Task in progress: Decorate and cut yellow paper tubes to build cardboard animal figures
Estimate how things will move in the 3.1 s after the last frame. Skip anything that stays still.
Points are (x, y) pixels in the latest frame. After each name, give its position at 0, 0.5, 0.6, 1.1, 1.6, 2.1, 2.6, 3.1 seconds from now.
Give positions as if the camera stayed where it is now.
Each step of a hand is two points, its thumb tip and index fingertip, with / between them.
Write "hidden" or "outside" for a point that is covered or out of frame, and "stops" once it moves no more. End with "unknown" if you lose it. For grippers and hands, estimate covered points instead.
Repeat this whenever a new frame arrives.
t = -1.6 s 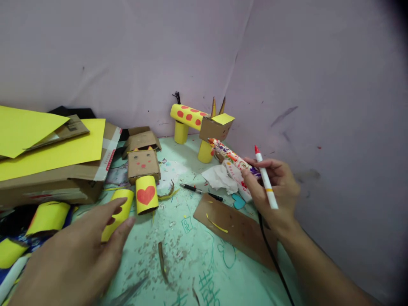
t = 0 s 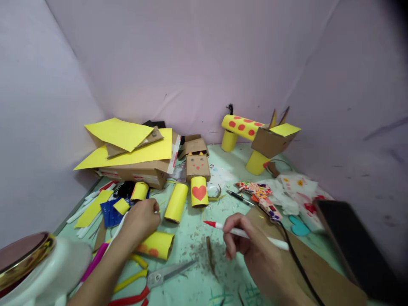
white marker with red tip: (246, 235) (249, 263) (249, 263) (247, 253) (285, 191) (277, 192) stops
plain yellow paper tube: (177, 202) (177, 202) (177, 202) (177, 202) (177, 202) (177, 201) (176, 220) (204, 239)
small white marker cap: (156, 212) (192, 226) (195, 229) (208, 246) (279, 170) hidden hidden hidden
left hand: (160, 212)/(160, 211) (197, 221)/(190, 224) (199, 221)/(192, 226) (213, 238)/(202, 254) (167, 203)/(166, 204) (178, 200)/(167, 190) (167, 212)/(181, 206) (195, 223)/(202, 224)
right hand: (242, 217)/(227, 232) (234, 247)/(227, 254) (233, 247)/(227, 253) (236, 239)/(232, 248) (291, 199)/(275, 187) (226, 193)/(220, 184) (238, 209)/(236, 192) (218, 264)/(209, 218)

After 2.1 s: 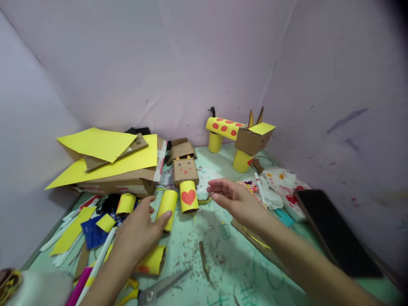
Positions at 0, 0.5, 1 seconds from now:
plain yellow paper tube: (166, 209) (164, 230) (194, 246)
left hand: (166, 208)/(154, 199) (152, 224)/(168, 215) (183, 231)/(191, 230)
right hand: (213, 195)/(207, 186) (224, 210)/(221, 193) (208, 271)/(198, 223)

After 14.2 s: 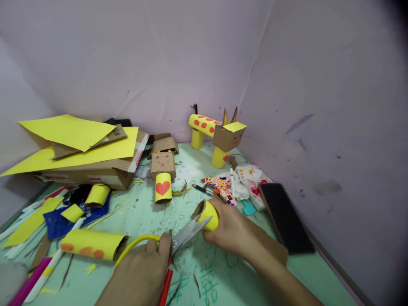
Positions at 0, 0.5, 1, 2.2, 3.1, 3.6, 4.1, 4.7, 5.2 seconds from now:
plain yellow paper tube: (208, 217) (208, 214) (210, 212) (206, 232) (208, 220) (206, 221) (206, 221) (212, 230) (204, 222)
scissors with red and yellow handles: (173, 244) (175, 243) (176, 242) (169, 243) (171, 240) (171, 243) (170, 246) (167, 241) (165, 244)
right hand: (209, 231)/(203, 218) (208, 228)/(202, 215) (209, 221)/(205, 204) (202, 248)/(193, 234) (206, 229)/(202, 218) (201, 231)/(197, 220) (202, 228)/(200, 221) (202, 243)/(199, 228) (198, 240)/(195, 228)

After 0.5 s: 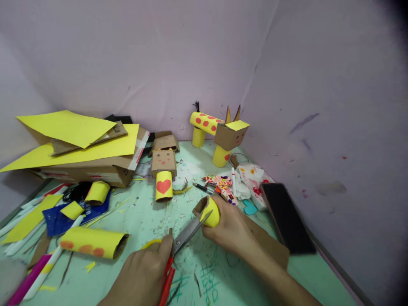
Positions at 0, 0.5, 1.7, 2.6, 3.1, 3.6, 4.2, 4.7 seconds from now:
plain yellow paper tube: (210, 213) (211, 212) (207, 232) (209, 219) (207, 220) (208, 220) (213, 229) (205, 221)
scissors with red and yellow handles: (175, 242) (177, 241) (170, 241) (172, 239) (171, 241) (171, 245) (167, 240) (165, 243)
right hand: (209, 227)/(203, 214) (210, 220)/(206, 203) (203, 248)/(194, 233) (207, 229)/(203, 217) (202, 230)/(199, 219) (203, 228)/(202, 220) (203, 243)/(200, 227) (199, 239)/(196, 227)

